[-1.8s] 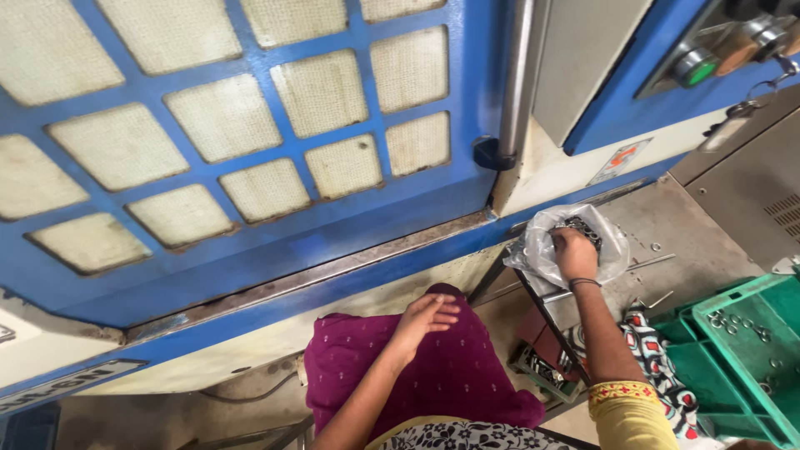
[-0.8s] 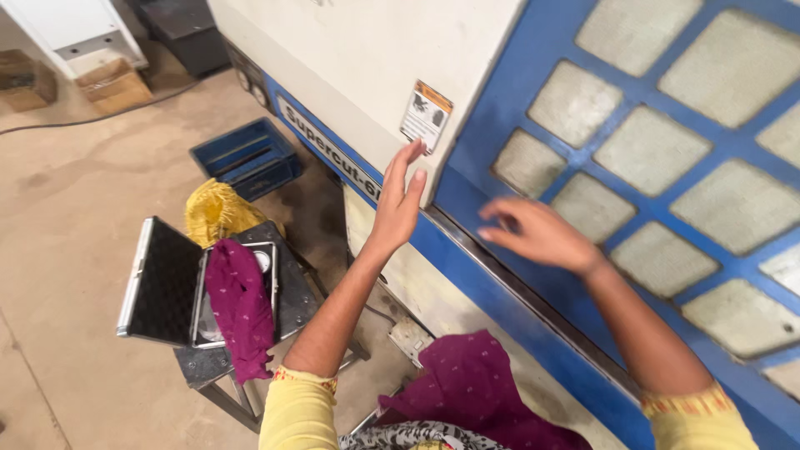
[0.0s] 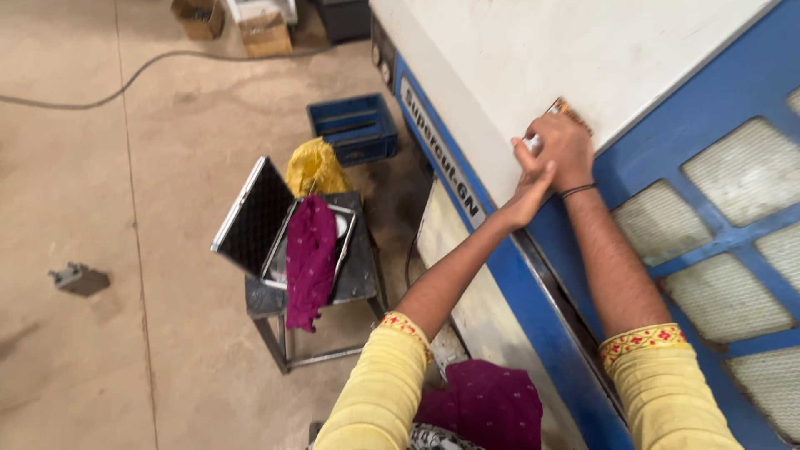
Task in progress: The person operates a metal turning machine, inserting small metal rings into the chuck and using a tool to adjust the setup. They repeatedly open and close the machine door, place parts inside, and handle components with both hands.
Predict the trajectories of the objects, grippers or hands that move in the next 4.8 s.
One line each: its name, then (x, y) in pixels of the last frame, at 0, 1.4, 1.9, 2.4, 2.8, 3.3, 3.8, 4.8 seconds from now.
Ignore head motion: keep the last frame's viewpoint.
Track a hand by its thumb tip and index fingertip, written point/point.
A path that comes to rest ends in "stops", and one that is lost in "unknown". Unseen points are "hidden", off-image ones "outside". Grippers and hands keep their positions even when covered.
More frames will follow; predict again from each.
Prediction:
left hand: (552, 165)/(534, 143) outside unknown
right hand: (516, 142)/(532, 141) outside outside outside outside outside outside outside

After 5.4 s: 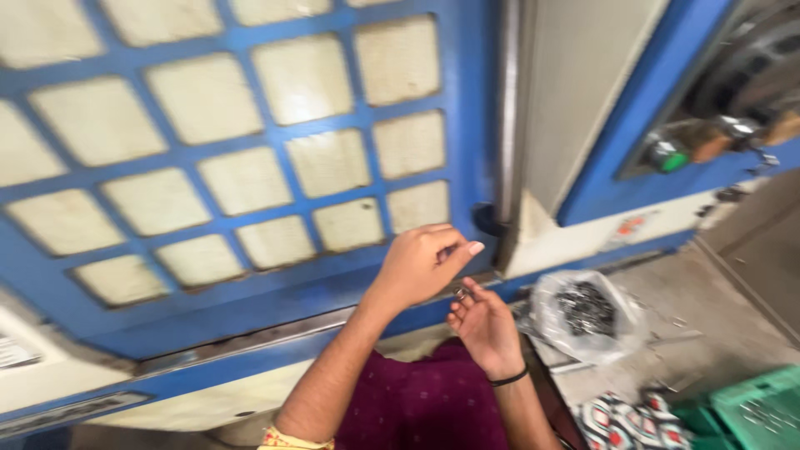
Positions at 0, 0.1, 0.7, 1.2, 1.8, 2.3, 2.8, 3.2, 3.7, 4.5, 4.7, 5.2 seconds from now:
blue sliding machine door with grid window: (244, 150) (244, 150) (244, 150) (244, 150) (244, 150) (244, 150) (244, 150) (244, 150) (244, 150) (244, 150) (244, 150) (88, 230)
small metal ring: (460, 292) (444, 282) (468, 260) (488, 277) (510, 285) (518, 292) (512, 296) (515, 296) (505, 293) (491, 270) (490, 270) (431, 288)
left hand: (477, 249)/(462, 252) (451, 254)/(446, 253) (427, 282)/(429, 284) (444, 279)/(448, 276) (456, 293)/(458, 290) (474, 302)/(476, 294) (475, 257)/(461, 218) (496, 218)/(465, 172) (494, 199)/(460, 154) (507, 166)/(495, 184) (468, 173)/(463, 185) (276, 215)/(285, 220)
right hand: (481, 289)/(468, 282) (472, 281)/(455, 274) (494, 257)/(481, 254) (513, 274)/(500, 270) (535, 286)/(523, 282) (542, 292)/(529, 288) (535, 297)/(522, 292) (540, 296)/(527, 293) (533, 293)/(514, 287) (547, 294)/(509, 265) (544, 296)/(508, 269) (471, 285)/(440, 277)

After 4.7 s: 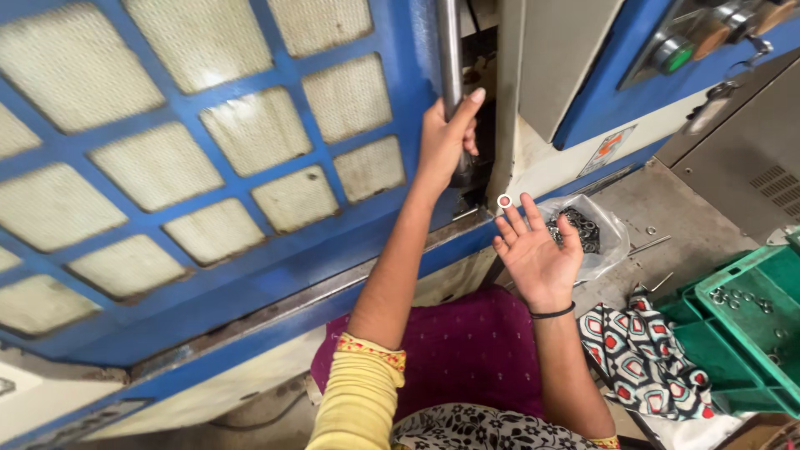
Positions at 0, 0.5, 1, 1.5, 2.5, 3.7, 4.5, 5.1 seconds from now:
blue sliding machine door with grid window: (175, 150) (68, 201) (58, 267) (38, 289) (91, 236) (208, 114) (189, 97) (189, 97)
small metal ring: (504, 200) (446, 226) (298, 236) (290, 259) (350, 251) (465, 289) (432, 322) (433, 328)
left hand: (479, 94)/(472, 111) (279, 163)/(286, 170) (69, 232)/(76, 259) outside (198, 199)/(204, 217) (510, 126)/(495, 124) (414, 318)/(420, 318) (428, 324)/(433, 324)
right hand: (563, 216)/(522, 196) (488, 217)/(455, 214) (327, 210)/(301, 223) (309, 229)/(288, 245) (374, 225)/(350, 236) (488, 278)/(467, 279) (447, 304)/(430, 308) (436, 315)/(428, 315)

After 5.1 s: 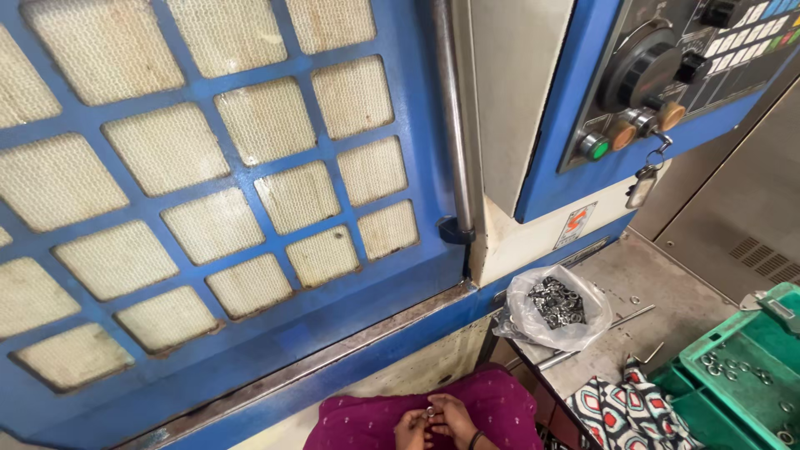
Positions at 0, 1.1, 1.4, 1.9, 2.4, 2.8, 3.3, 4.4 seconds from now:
small metal ring: (430, 410) (432, 414) (432, 414) (430, 413) (434, 418) (430, 414) (432, 414) (492, 315)
left hand: (425, 406)/(430, 406) (427, 411)/(432, 412) (427, 410)/(432, 411) (426, 408)/(431, 409) (428, 414)/(433, 416) (426, 412)/(430, 411) (427, 412)/(433, 413) (468, 192)/(434, 168)
right hand: (433, 395)/(424, 395) (436, 400)/(429, 401) (435, 400)/(428, 401) (435, 399)/(427, 397) (437, 405)/(431, 404) (435, 404)/(428, 399) (437, 406)/(430, 398) (543, 320)/(504, 309)

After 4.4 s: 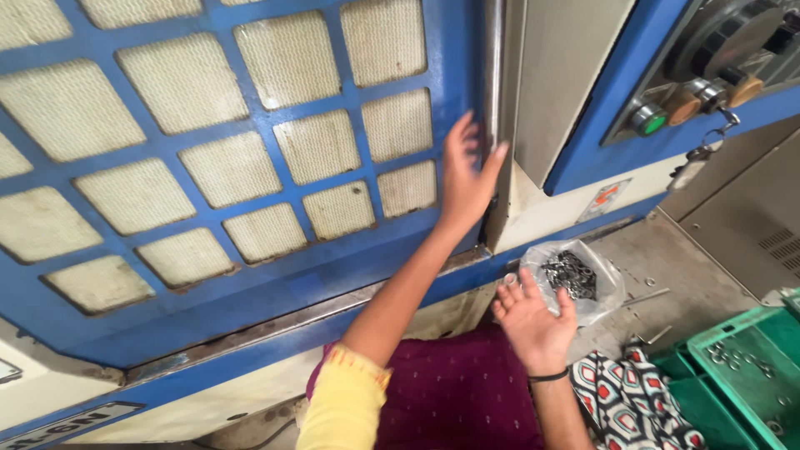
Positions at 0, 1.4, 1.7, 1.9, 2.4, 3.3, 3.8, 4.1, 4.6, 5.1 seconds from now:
blue sliding machine door with grid window: (225, 150) (3, 245) outside outside outside outside outside (22, 206) (310, 291) (310, 291)
small metal ring: (510, 279) (350, 262) (306, 253) (269, 220) (211, 181) (211, 181) (275, 215) (366, 229) hidden hidden
small metal ring: hidden hidden hidden hidden hidden (225, 171) (289, 201) (378, 217) (600, 315) (597, 333)
left hand: (500, 149)/(466, 120) (106, 240)/(116, 257) (51, 252)/(58, 268) (24, 252)/(33, 272) (28, 254)/(35, 279) (28, 251)/(31, 270) (36, 250)/(31, 263) (75, 266)/(13, 270) (499, 276)/(493, 257) (569, 341)/(569, 332)
right hand: (563, 289)/(524, 275) (405, 243)/(361, 250) (355, 227)/(315, 242) (297, 199)/(269, 214) (225, 169)/(213, 184) (233, 164)/(222, 172) (309, 189)/(282, 202) (393, 216)/(371, 216) (607, 319)/(601, 313) (588, 349)/(587, 347)

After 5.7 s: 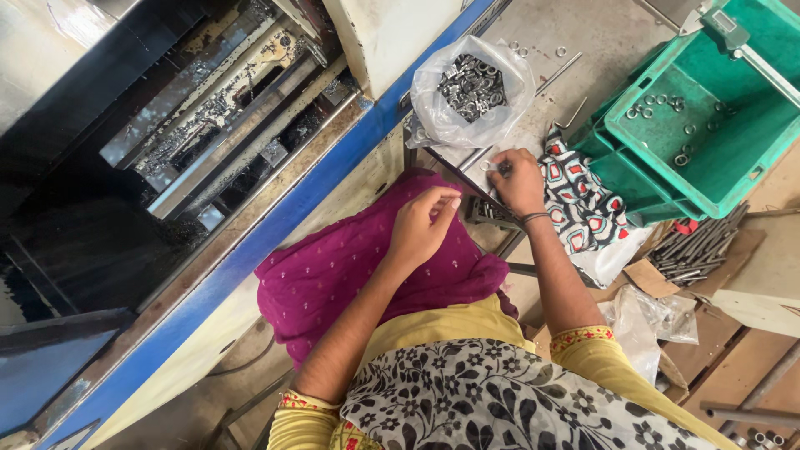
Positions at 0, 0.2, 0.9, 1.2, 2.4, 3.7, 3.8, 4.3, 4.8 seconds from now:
black, white and red patterned cloth: (578, 198) (578, 198) (588, 213) (594, 216) (520, 254) hidden hidden hidden hidden
left hand: (456, 202)/(457, 194) (457, 202)/(457, 196) (474, 208)/(475, 200) (477, 209)/(478, 202) (324, 227)/(316, 211) outside unknown
right hand: (492, 173)/(498, 164) (507, 165)/(505, 153) (531, 184)/(548, 171) (531, 192)/(541, 201) (375, 202)/(371, 199) outside unknown

